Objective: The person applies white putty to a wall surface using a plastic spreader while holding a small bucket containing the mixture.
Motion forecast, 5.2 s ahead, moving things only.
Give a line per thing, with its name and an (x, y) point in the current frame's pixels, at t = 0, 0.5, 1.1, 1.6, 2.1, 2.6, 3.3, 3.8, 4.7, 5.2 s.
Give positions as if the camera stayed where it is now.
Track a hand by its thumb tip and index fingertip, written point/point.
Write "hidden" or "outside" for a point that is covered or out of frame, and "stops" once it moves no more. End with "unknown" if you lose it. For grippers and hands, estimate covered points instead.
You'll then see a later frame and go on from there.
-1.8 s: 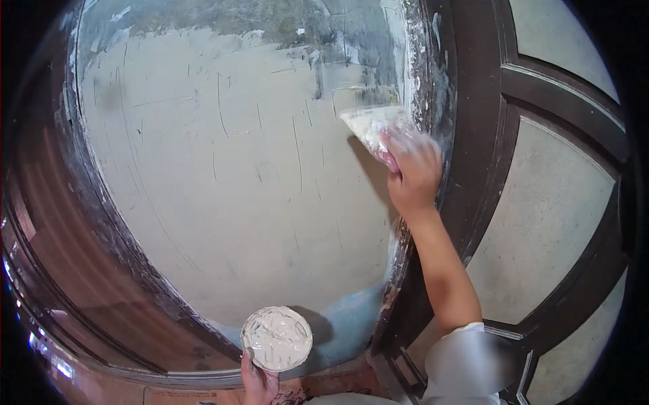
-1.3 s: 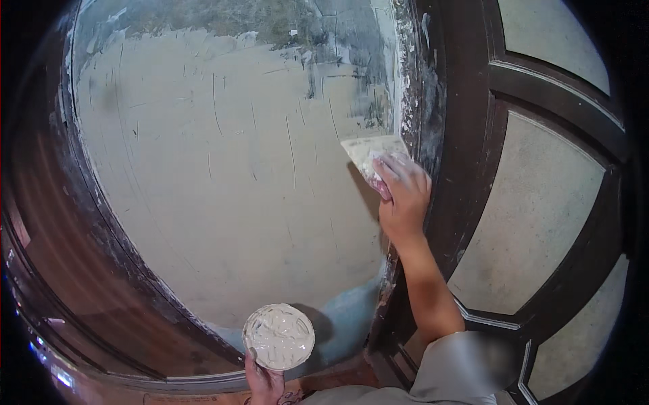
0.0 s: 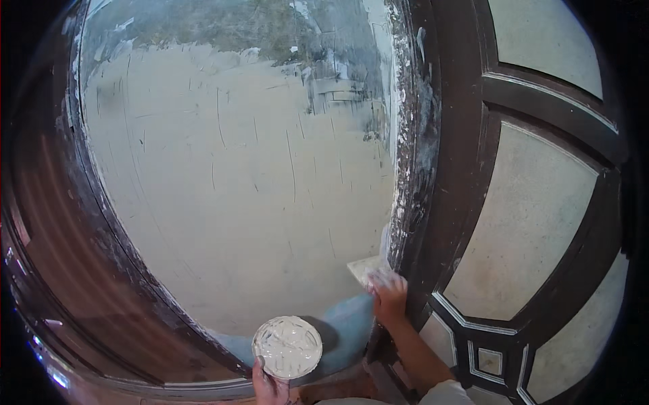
small bucket of white putty: (287, 347) (301, 355) (308, 356) (273, 372) (260, 377) (228, 380) (205, 362) (198, 359) (203, 362) (204, 366)
pink plastic putty spreader: (371, 272) (346, 208) (327, 175) (323, 324) (284, 197) (302, 338) (236, 340) (244, 343) (236, 350) (243, 342)
left hand: (257, 358)/(269, 343) (272, 363)/(282, 349) (279, 364)/(290, 351) (244, 382)/(255, 367) (229, 385)/(242, 370) (199, 384)/(213, 373) (177, 367)/(190, 355) (171, 365)/(181, 352) (174, 369)/(184, 355) (175, 372)/(185, 358)
right hand: (371, 287)/(369, 273) (344, 236)/(334, 219) (332, 212)/(318, 191) (328, 336)/(313, 327) (293, 232)/(277, 210) (306, 342)/(305, 332) (242, 350)/(248, 336) (249, 353)/(249, 343) (241, 360)/(242, 349) (248, 334)/(249, 321)

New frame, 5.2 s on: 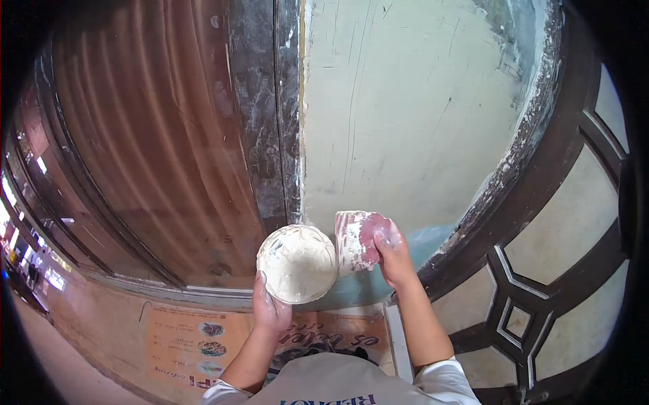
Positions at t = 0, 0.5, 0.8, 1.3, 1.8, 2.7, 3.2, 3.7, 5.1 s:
small bucket of white putty: (297, 264) (291, 265) (310, 278) (298, 264) (305, 264) (374, 249) (395, 253) (382, 260) (308, 282)
pink plastic putty spreader: (362, 240) (350, 260) (353, 242) (340, 244) (330, 237) (412, 238) (438, 225) (454, 210) (398, 230)
left hand: (258, 270)/(273, 253) (253, 277)/(266, 258) (266, 284)/(279, 263) (267, 271)/(275, 254) (274, 268)/(283, 251) (345, 255)/(350, 242) (370, 256)/(376, 245) (356, 263)/(362, 251) (278, 281)/(290, 270)
right hand: (375, 231)/(373, 219) (357, 248)/(348, 240) (363, 240)/(357, 231) (350, 235)/(352, 220) (338, 228)/(342, 215) (412, 252)/(422, 234) (447, 238)/(442, 233) (459, 220)/(456, 212) (394, 242)/(393, 229)

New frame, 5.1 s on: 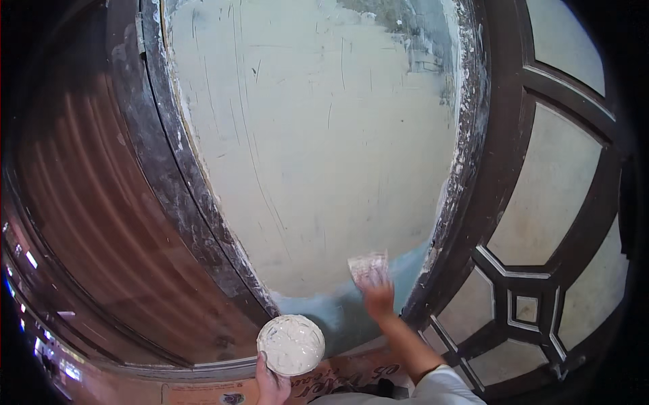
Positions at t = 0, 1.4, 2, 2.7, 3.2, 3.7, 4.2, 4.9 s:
small bucket of white putty: (291, 345) (296, 350) (289, 348) (301, 325) (328, 320) (352, 310) (374, 302) (352, 300)
pink plastic putty spreader: (369, 270) (387, 178) (375, 280) (359, 293) (375, 290) (389, 285) (408, 266) (394, 281)
left hand: (261, 351)/(272, 338) (268, 358)/(277, 342) (257, 355)/(270, 340) (264, 338)/(277, 319) (293, 333)/(302, 315) (319, 325)/(326, 307) (348, 319)/(350, 303) (328, 319)/(331, 299)
right hand: (368, 283)/(363, 271) (392, 214)/(382, 193) (387, 283)/(385, 278) (372, 298)/(368, 288) (386, 296)/(377, 289) (401, 290)/(397, 282) (420, 271)/(416, 265) (415, 298)/(406, 285)

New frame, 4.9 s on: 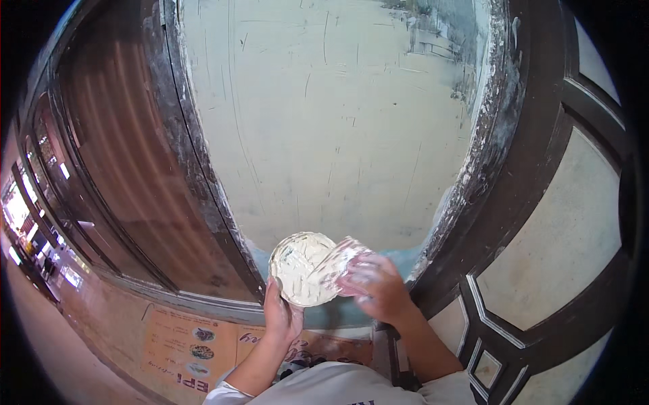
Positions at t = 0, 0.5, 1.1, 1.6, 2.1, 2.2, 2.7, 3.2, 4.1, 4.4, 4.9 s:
small bucket of white putty: (304, 268) (289, 262) (273, 259) (250, 252) (245, 259) (245, 261) (225, 261) (231, 264) (218, 276) (209, 275) (243, 266)
pink plastic putty spreader: (343, 266) (314, 273) (326, 237) (318, 228) (213, 1) outside outside outside (272, 195) (296, 280) (291, 246)
left hand: (273, 276)/(286, 260) (257, 267)/(273, 253) (239, 260)/(257, 247) (219, 257)/(237, 242) (212, 262)/(228, 247) (213, 264)/(230, 250) (201, 266)/(217, 251) (203, 265)/(221, 255) (193, 276)/(209, 266) (184, 278)/(199, 267) (212, 264)/(229, 254)
right hand: (359, 293)/(351, 275) (322, 304)/(311, 285) (338, 243)/(338, 233) (327, 235)/(328, 225) (252, 3)/outside outside outside (231, 9)/outside (272, 217)/(261, 201) (302, 293)/(296, 280) (294, 256)/(298, 247)

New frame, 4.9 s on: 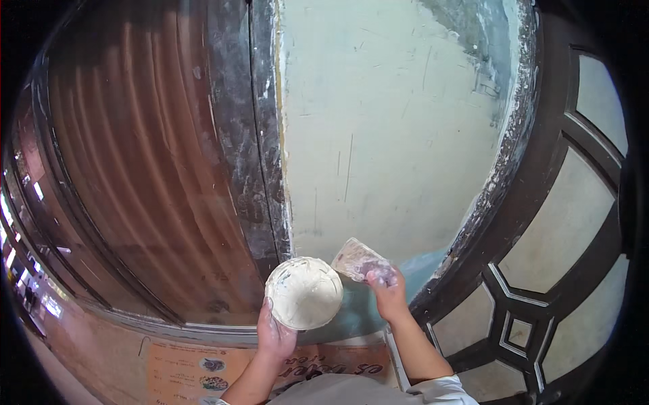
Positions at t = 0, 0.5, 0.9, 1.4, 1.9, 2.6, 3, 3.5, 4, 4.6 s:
small bucket of white putty: (304, 294) (341, 289) (359, 289) (363, 287) (377, 288) (394, 288) (397, 292) (386, 298) (368, 303) (378, 305)
pink plastic putty spreader: (361, 263) (390, 275) (406, 274) (421, 267) (416, 281) (435, 266) (446, 262) (484, 169) (464, 192) (451, 208)
left hand: (267, 298)/(282, 283) (306, 293)/(319, 278) (325, 295)/(336, 280) (334, 296)/(341, 281) unknown
right hand: (368, 273)/(368, 263) (397, 285)/(394, 274) (410, 284)/(408, 274) (425, 277)/(421, 268) (428, 294)/(418, 287) (443, 271)/(439, 262) (453, 267)/(452, 259) (491, 188)/(490, 169) (463, 205)/(463, 187) (451, 225)/(448, 209)

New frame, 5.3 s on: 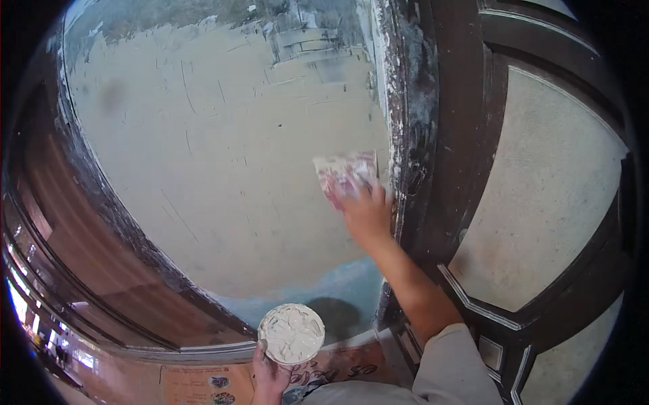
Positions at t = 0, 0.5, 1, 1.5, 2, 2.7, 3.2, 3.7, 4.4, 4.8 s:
small bucket of white putty: (291, 334) (289, 331) (266, 335) (249, 332) (237, 340) (231, 345) (229, 343) (222, 344) (213, 346) (215, 343)
pink plastic putty spreader: (346, 176) (365, 270) (318, 158) (353, 225) (303, 278) (309, 266) (284, 137) (294, 316) (260, 309) (278, 238)
left hand: (261, 340)/(277, 326) (257, 336)/(274, 322) (237, 338)/(253, 324) (220, 336)/(236, 322) (209, 343)/(224, 331) (203, 344)/(220, 334) (201, 344)/(216, 332) (197, 344)/(212, 334) (189, 349)/(204, 338) (190, 344)/(204, 334)
right hand: (349, 206)/(333, 190) (371, 282)/(360, 269) (318, 189)/(304, 172) (354, 246)/(345, 226) (301, 292)/(292, 282) (305, 284)/(300, 271) (293, 182)/(275, 143) (297, 322)/(291, 308) (262, 322)/(248, 310) (281, 266)/(265, 243)

